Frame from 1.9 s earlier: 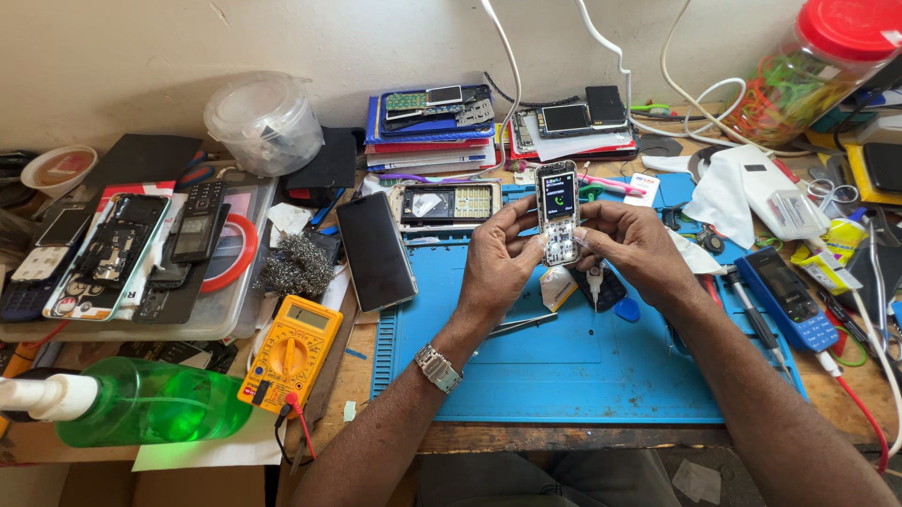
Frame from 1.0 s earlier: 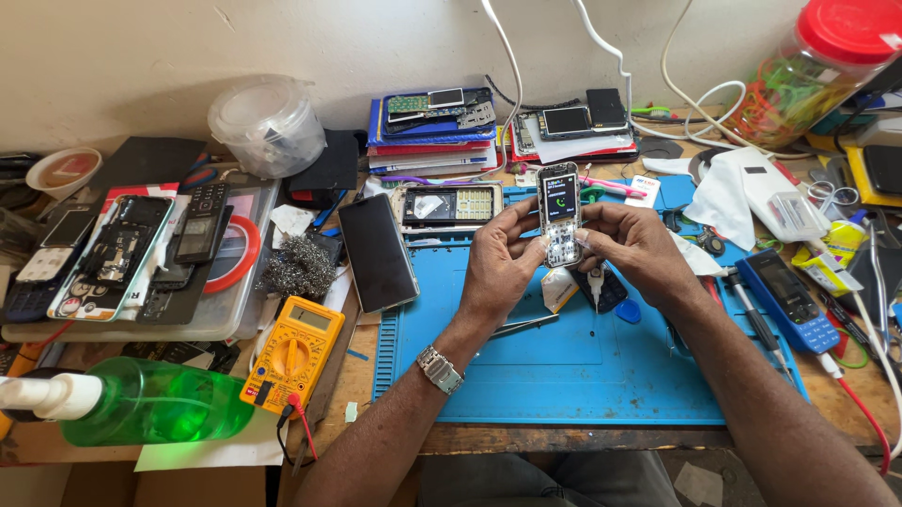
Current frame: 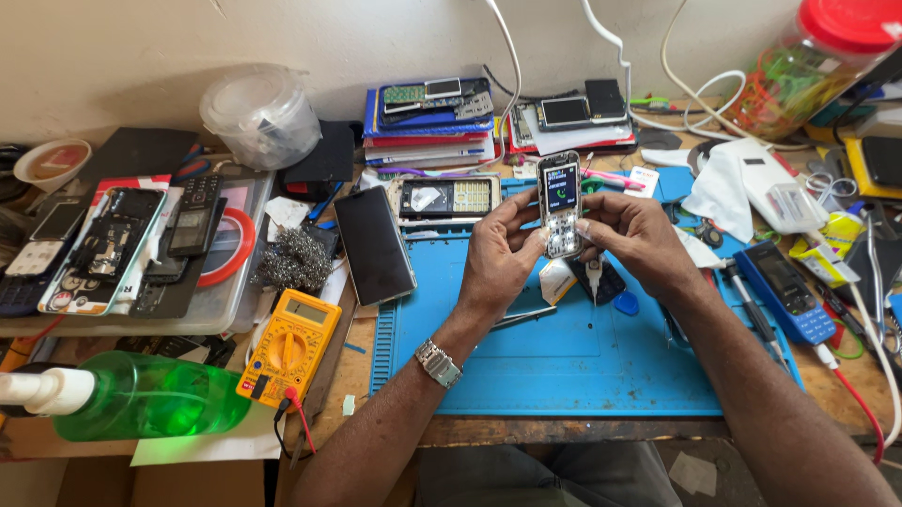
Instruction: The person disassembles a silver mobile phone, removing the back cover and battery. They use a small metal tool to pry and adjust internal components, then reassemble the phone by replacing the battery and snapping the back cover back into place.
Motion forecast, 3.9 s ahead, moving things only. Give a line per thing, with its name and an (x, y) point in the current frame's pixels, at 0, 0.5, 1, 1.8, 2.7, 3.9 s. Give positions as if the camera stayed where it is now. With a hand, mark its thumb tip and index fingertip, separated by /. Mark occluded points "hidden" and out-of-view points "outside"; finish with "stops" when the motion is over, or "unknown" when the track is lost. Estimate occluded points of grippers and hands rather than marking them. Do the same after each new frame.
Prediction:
silver keypad phone body: (561, 206) (563, 205) (565, 205) (563, 204) (526, 221) (527, 225)
left hand: (547, 234)/(543, 188) (549, 233)/(544, 187) (551, 233)/(546, 187) (547, 234)/(543, 188) (523, 205)/(530, 189) (497, 200)/(544, 190)
right hand: (578, 227)/(566, 210) (580, 226)/(569, 208) (582, 225)/(570, 212) (581, 227)/(570, 211) (546, 256)/(538, 228) (693, 229)/(682, 215)

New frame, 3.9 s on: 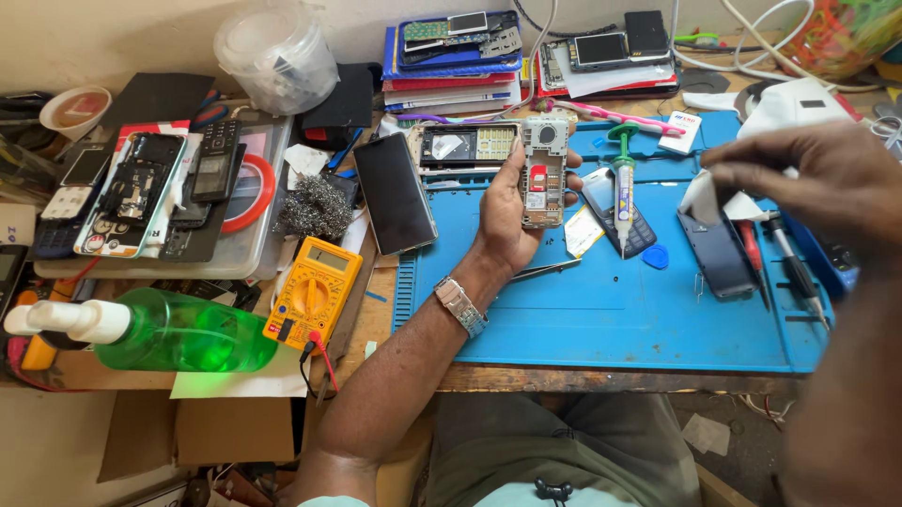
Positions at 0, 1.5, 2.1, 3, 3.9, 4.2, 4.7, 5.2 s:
silver keypad phone body: (544, 173) (557, 180) (551, 179) (550, 188) (559, 166) (610, 189) (554, 305) (534, 307)
black and white phone battery: (700, 197) (685, 254) stops
red SIM card: (537, 177) (555, 180) (550, 176) (554, 187) hidden hidden (638, 233) (638, 233)
left hand: (513, 145)/(564, 135) (527, 151)/(561, 151) (524, 154)/(556, 156) (524, 156)/(558, 159) (529, 137)/(581, 134) (627, 220)/(622, 140) (565, 337)/(560, 275) (526, 333)/(512, 275)
right hand: (725, 179)/(714, 164) (558, 199)/(553, 193) (541, 228)/(544, 183) (570, 209)/(571, 169) (660, 220)/(669, 172) (659, 180)/(641, 151) (615, 312)/(608, 294) (578, 337)/(576, 307)

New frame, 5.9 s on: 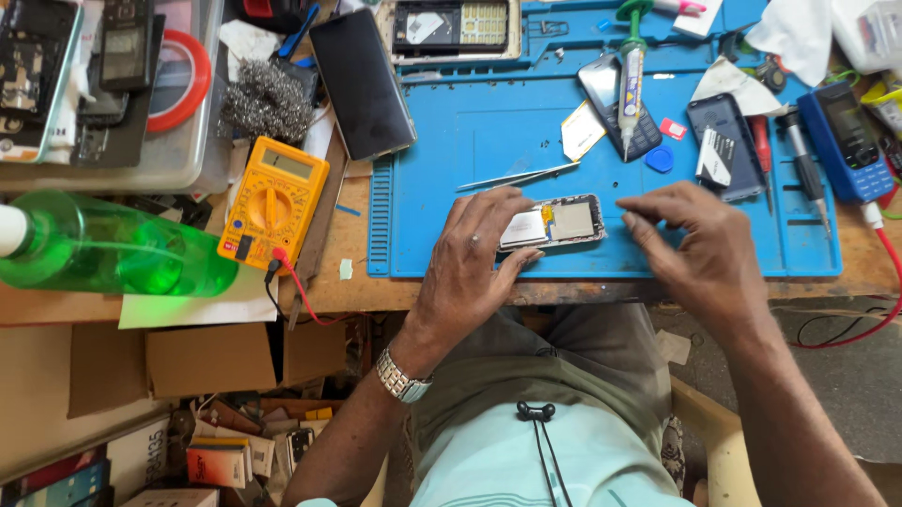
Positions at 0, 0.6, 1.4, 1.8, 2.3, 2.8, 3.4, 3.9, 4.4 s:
silver keypad phone body: (552, 224) (555, 222) (552, 223) (558, 225) (559, 221) (560, 218) (562, 220) (563, 219) (573, 214)
left hand: (537, 254)/(528, 198) (542, 255)/(536, 206) (542, 252)/(536, 203) (556, 260)/(548, 200) (551, 254)/(553, 216) (544, 261)/(570, 233) (548, 266)/(570, 234) (552, 266)/(571, 234) (565, 248)/(574, 195)
right hand: (627, 221)/(620, 199) (610, 216)/(605, 194) (584, 227)/(582, 207) (597, 227)/(582, 191) (608, 239)/(604, 221) (606, 234)/(601, 218) (611, 237)/(608, 223) (621, 226)/(607, 211) (629, 236)/(625, 216)

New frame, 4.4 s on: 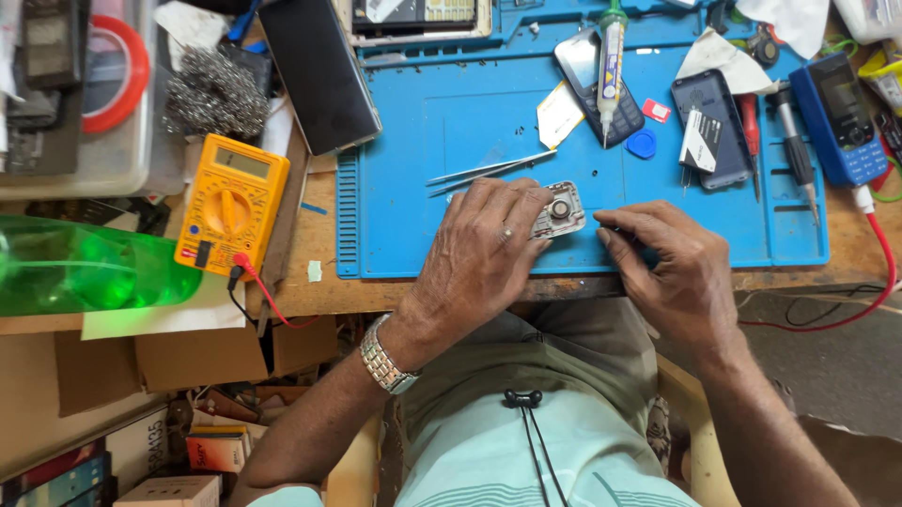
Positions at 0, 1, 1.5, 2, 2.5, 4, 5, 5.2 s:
silver keypad phone body: (547, 213) (538, 246) (534, 247) (534, 248) (533, 252) (539, 257) (537, 255) (543, 260)
left hand: (541, 247)/(547, 192) (520, 191)/(527, 187) (516, 191)/(525, 189) (518, 191)/(524, 192) (523, 197)/(525, 201) (525, 202)/(530, 198) stops
right hand: (605, 232)/(601, 212) (555, 203)/(555, 186) (552, 204)/(558, 188) (548, 207)/(554, 193) (547, 214)/(542, 195) (557, 198)/(552, 195) stops

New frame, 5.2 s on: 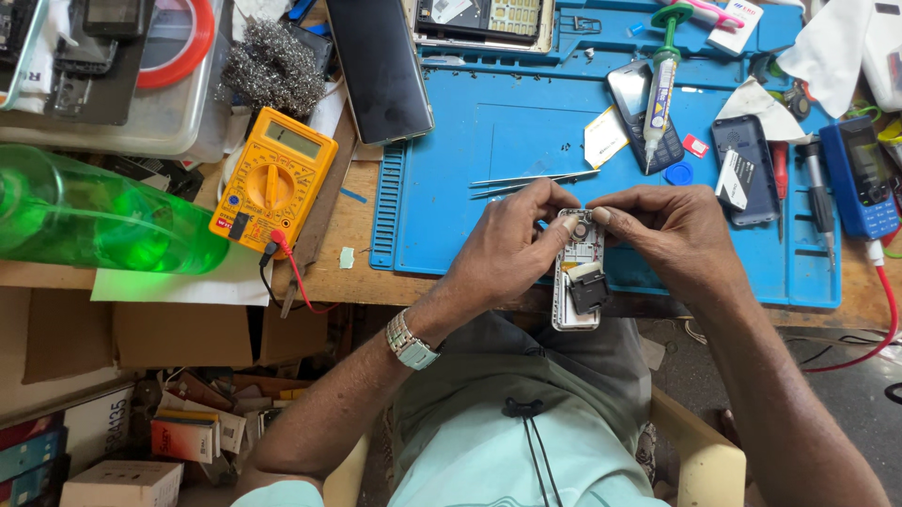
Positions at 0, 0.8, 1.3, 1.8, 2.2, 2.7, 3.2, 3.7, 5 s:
silver keypad phone body: (578, 270) (571, 263) (521, 280) (576, 246) (657, 219) (563, 252) (572, 258) (574, 258) (571, 267)
left hand: (572, 215)/(573, 209) (567, 209)/(564, 205) (481, 230)/(498, 215) (532, 223)/(550, 176) (615, 205)/(628, 148) (521, 252)/(519, 211) (532, 259)/(530, 214) (535, 261)/(536, 218) (580, 325)/(532, 207)
right hand: (601, 216)/(591, 205) (590, 210)/(593, 203) (530, 238)/(534, 227) (604, 206)/(609, 195) (651, 187)/(661, 165) (555, 230)/(550, 209) (580, 238)/(556, 214) (569, 218)/(566, 205) (573, 217)/(574, 204)

